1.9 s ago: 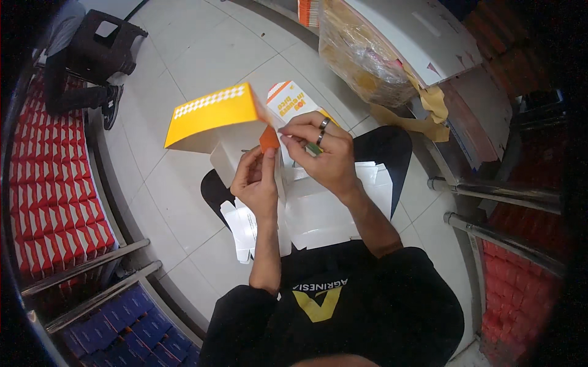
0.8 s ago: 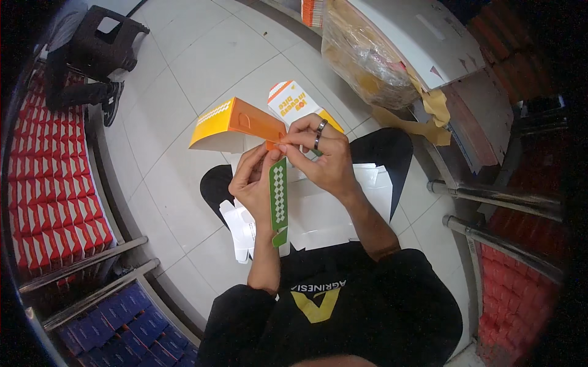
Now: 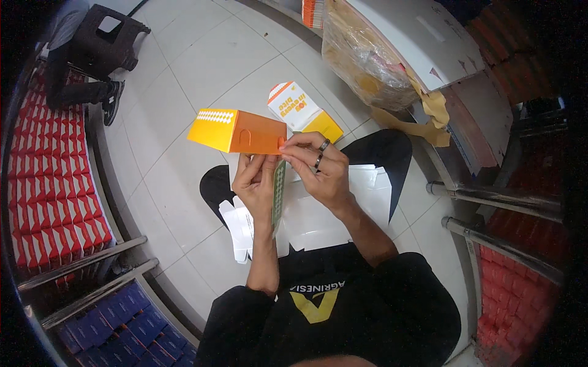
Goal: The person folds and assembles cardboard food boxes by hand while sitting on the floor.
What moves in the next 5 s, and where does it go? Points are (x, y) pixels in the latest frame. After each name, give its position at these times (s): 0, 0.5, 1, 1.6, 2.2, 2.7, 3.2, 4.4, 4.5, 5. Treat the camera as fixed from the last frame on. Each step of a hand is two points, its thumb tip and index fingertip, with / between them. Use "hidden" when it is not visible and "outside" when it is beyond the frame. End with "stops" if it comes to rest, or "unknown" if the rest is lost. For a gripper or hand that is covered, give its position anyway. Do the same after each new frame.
orange, yellow and green cardboard food box: (255, 139) (260, 144) (278, 134) (288, 142) (273, 149) (270, 163) (263, 157) (262, 163) (263, 163) (255, 168)
left hand: (275, 153)/(268, 141) (277, 161)/(274, 151) (285, 170)/(290, 162) (285, 175)/(297, 162) (292, 162)/(286, 147) (290, 157)/(285, 151) (262, 151)/(260, 147) (280, 162)/(273, 153) (281, 160)/(272, 151) (269, 175)/(265, 164)
right hand: (289, 158)/(286, 149) (292, 166)/(289, 155) (334, 147)/(325, 130) (323, 164)/(332, 124) (300, 172)/(303, 141) (301, 174)/(309, 158) (303, 168)/(299, 158) (300, 154)/(297, 146) (299, 155)/(296, 147) (295, 156)/(291, 148)

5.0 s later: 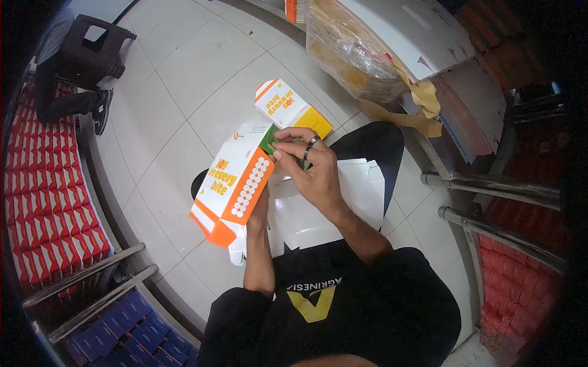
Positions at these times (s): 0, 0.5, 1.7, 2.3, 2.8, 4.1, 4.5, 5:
orange, yellow and green cardboard food box: (243, 170) (227, 169) (250, 142) (254, 155) (248, 150) (248, 152) (250, 147) (243, 147)
left hand: (258, 175)/(254, 164) (267, 157)/(256, 150) (231, 162)/(231, 156) (258, 162)/(253, 153) (257, 163)/(247, 157) (272, 163)/(261, 158) (293, 190)/(305, 175) (249, 152)/(251, 144)
right hand: (282, 155)/(278, 147) (287, 163)/(279, 153) (272, 168)/(265, 152) (276, 156)/(272, 145) (266, 169)/(264, 158) (285, 165)/(287, 150) (311, 145)/(304, 124) (309, 168)/(289, 143)

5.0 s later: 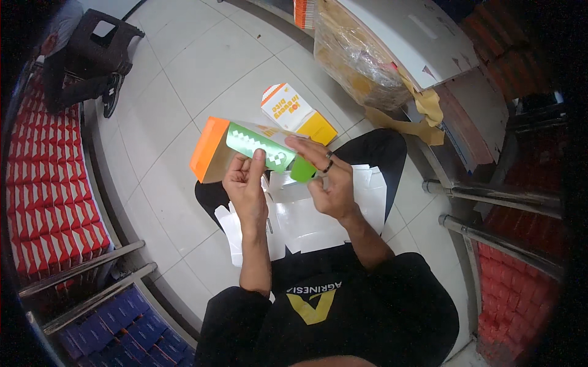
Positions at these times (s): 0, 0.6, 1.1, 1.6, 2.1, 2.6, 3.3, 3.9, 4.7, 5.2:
orange, yellow and green cardboard food box: (250, 149) (251, 147) (248, 133) (267, 112) (234, 163) (232, 160) (228, 146) (229, 142) (230, 143) (226, 147)
left hand: (256, 154)/(258, 146) (261, 152)/(261, 150) (284, 154)/(282, 151) (290, 165)/(283, 156) (273, 161)/(270, 155) (266, 160)/(269, 157) (272, 155)/(267, 148) (273, 156)/(269, 148) (276, 158)/(272, 148) (272, 155)/(268, 149)
right hand: (315, 171)/(296, 146) (307, 172)/(299, 152) (288, 160)/(294, 140) (302, 147)/(308, 139) (285, 161)/(285, 153) (281, 161)/(279, 154) (280, 154)/(279, 150) (281, 153)/(283, 147) (283, 153)/(286, 148) (278, 155)/(280, 149)

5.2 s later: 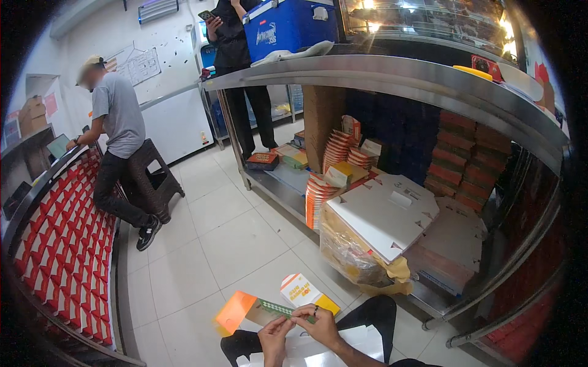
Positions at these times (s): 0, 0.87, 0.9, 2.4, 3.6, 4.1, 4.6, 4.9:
orange, yellow and green cardboard food box: (257, 312) (256, 316) (256, 316) (267, 309) (263, 309) (268, 310) (267, 310) (271, 306)

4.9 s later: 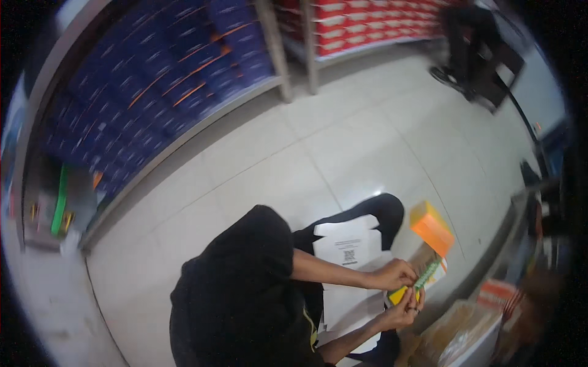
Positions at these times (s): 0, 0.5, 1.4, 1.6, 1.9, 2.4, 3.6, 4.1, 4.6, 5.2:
orange, yellow and green cardboard food box: (425, 255) (431, 261) (427, 253) (423, 254) (425, 255) (416, 251) (415, 247) (415, 248) stops
left hand: (409, 283)/(413, 280) (406, 288)/(412, 285) (398, 281)/(404, 278) (397, 283)/(403, 279) (397, 283)/(404, 279) (391, 280)/(395, 278) (403, 280)/(408, 274) (409, 283)/(415, 277) (417, 289)/(420, 282) (413, 291)/(412, 287)
right hand: (410, 288)/(414, 284) (408, 294)/(414, 291) (397, 290)/(402, 290) (397, 291)/(401, 288) (395, 292)/(400, 289) (392, 290)/(397, 286) (399, 291)/(404, 293) (408, 291)/(409, 294) (415, 295)/(419, 299) (412, 295)/(419, 299)

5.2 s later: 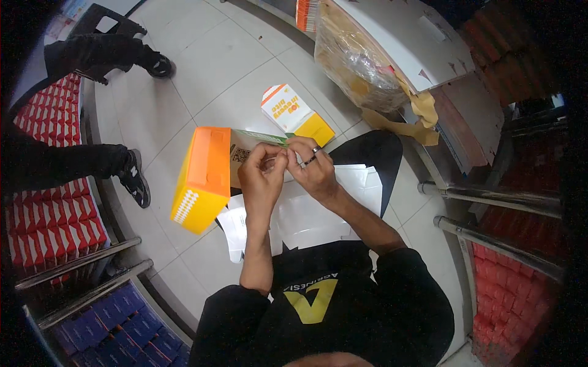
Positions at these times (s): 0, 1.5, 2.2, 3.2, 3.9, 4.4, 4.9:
orange, yellow and green cardboard food box: (230, 165) (231, 163) (230, 126) (234, 151) (257, 169) (272, 164) (288, 208)
left hand: (283, 153)/(279, 154) (280, 156)/(274, 152) (278, 153)/(273, 143) (271, 170)/(266, 158) (242, 168)/(250, 160) (257, 188)/(258, 173) (268, 186)/(275, 181)
right hand: (291, 152)/(291, 145) (290, 150)/(288, 148) (282, 160)/(280, 156) (282, 182)/(279, 148) (289, 171)/(280, 152) (306, 143)/(300, 133) (289, 181)/(292, 179)

